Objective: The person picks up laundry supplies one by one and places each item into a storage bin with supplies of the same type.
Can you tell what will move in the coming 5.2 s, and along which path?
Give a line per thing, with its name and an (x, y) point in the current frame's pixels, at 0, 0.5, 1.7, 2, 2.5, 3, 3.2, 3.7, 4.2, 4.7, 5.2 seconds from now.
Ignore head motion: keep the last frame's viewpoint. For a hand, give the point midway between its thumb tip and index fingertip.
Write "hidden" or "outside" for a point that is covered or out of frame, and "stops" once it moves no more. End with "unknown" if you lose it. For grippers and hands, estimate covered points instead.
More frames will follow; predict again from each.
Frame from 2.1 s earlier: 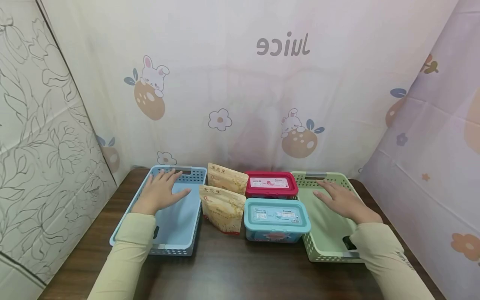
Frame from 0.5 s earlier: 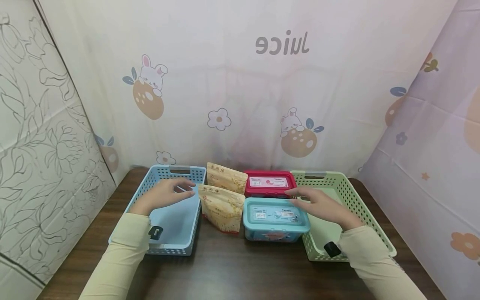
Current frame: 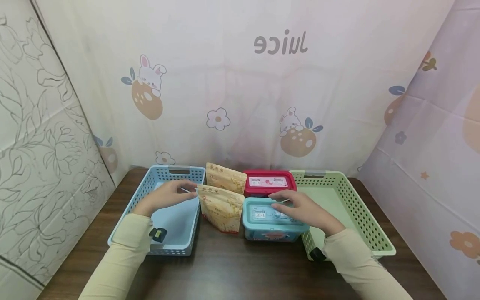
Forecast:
yellow soap pouch: (221, 209) (221, 209) (221, 209) (221, 210) (221, 209) (221, 206) (222, 204) (222, 198) (223, 192) (223, 189) (220, 187)
left hand: (203, 191) (206, 193) (206, 197) (206, 199) (208, 196) (208, 191) (208, 189) (208, 184) (209, 177) (208, 175) (205, 174)
right hand: (279, 204) (260, 208) (245, 214) (245, 215) (246, 214) (246, 211) (246, 208) (247, 203) (251, 194) (252, 188) (251, 181)

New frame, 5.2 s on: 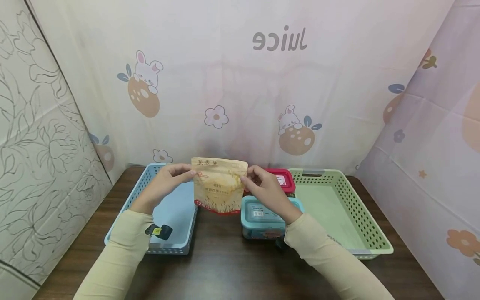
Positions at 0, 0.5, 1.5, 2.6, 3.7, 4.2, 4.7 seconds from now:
yellow soap pouch: (218, 186) (213, 186) (191, 181) (174, 175) (171, 174) (170, 178) (170, 181)
left hand: (203, 173) (196, 175) (173, 169) (155, 163) (154, 163) (154, 168) (154, 171)
right hand: (249, 180) (244, 178) (222, 172) (203, 165) (197, 168) (195, 172) (194, 175)

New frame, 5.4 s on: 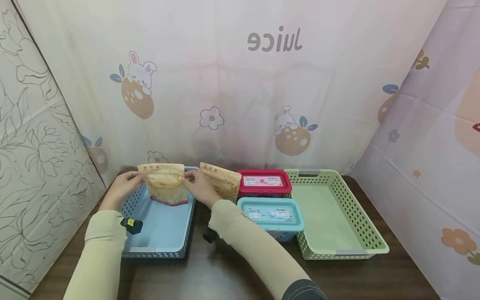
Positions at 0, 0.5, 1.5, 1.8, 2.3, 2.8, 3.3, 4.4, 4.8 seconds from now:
left hand: (150, 174) (150, 175) (147, 174) (144, 172) (140, 172) (148, 175) (161, 175) (198, 177) (203, 176)
right hand: (189, 178) (187, 179) (189, 178) (190, 176) (190, 175) (195, 177) (213, 182) (240, 181) (245, 181)

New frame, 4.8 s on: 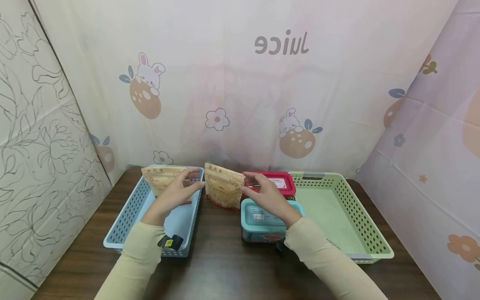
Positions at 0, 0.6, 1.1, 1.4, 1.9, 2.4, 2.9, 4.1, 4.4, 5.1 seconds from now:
yellow soap pouch: (223, 186) (223, 186) (223, 186) (225, 185) (225, 185) (225, 186) (225, 185) (226, 179) (227, 175) (226, 169)
left hand: (208, 176) (216, 173) (216, 171) (216, 172) (219, 180) (217, 180) (217, 180) (217, 169) (217, 163) (215, 155)
right hand: (249, 182) (255, 181) (252, 183) (250, 183) (249, 187) (249, 190) (249, 189) (252, 185) (252, 180) (253, 174)

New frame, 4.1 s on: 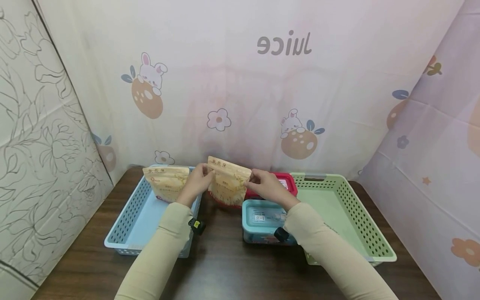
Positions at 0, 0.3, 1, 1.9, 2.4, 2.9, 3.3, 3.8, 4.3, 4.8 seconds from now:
yellow soap pouch: (228, 181) (228, 177) (227, 171) (227, 169) (227, 171) (226, 172) (223, 172) (217, 174) (205, 177) (191, 178)
left hand: (219, 169) (218, 164) (216, 156) (216, 155) (214, 157) (213, 158) (209, 158) (202, 160) (189, 162) (174, 164)
right hand: (253, 185) (254, 181) (255, 174) (254, 169) (255, 167) (256, 165) (254, 165) (247, 167) (235, 170) (221, 173)

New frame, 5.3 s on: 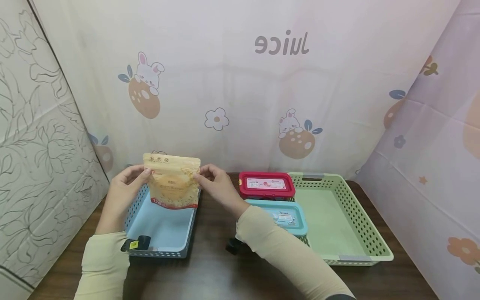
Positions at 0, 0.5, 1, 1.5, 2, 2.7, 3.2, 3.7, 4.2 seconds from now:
yellow soap pouch: (173, 181) (163, 186) (161, 191) (160, 196) (160, 199) stops
left hand: (153, 168) (141, 174) (140, 178) (141, 183) (141, 187) (140, 190) (141, 190) (140, 189) (136, 184)
right hand: (201, 177) (190, 181) (187, 188) (186, 192) (185, 195) (184, 198) (183, 198) (182, 196) (186, 188)

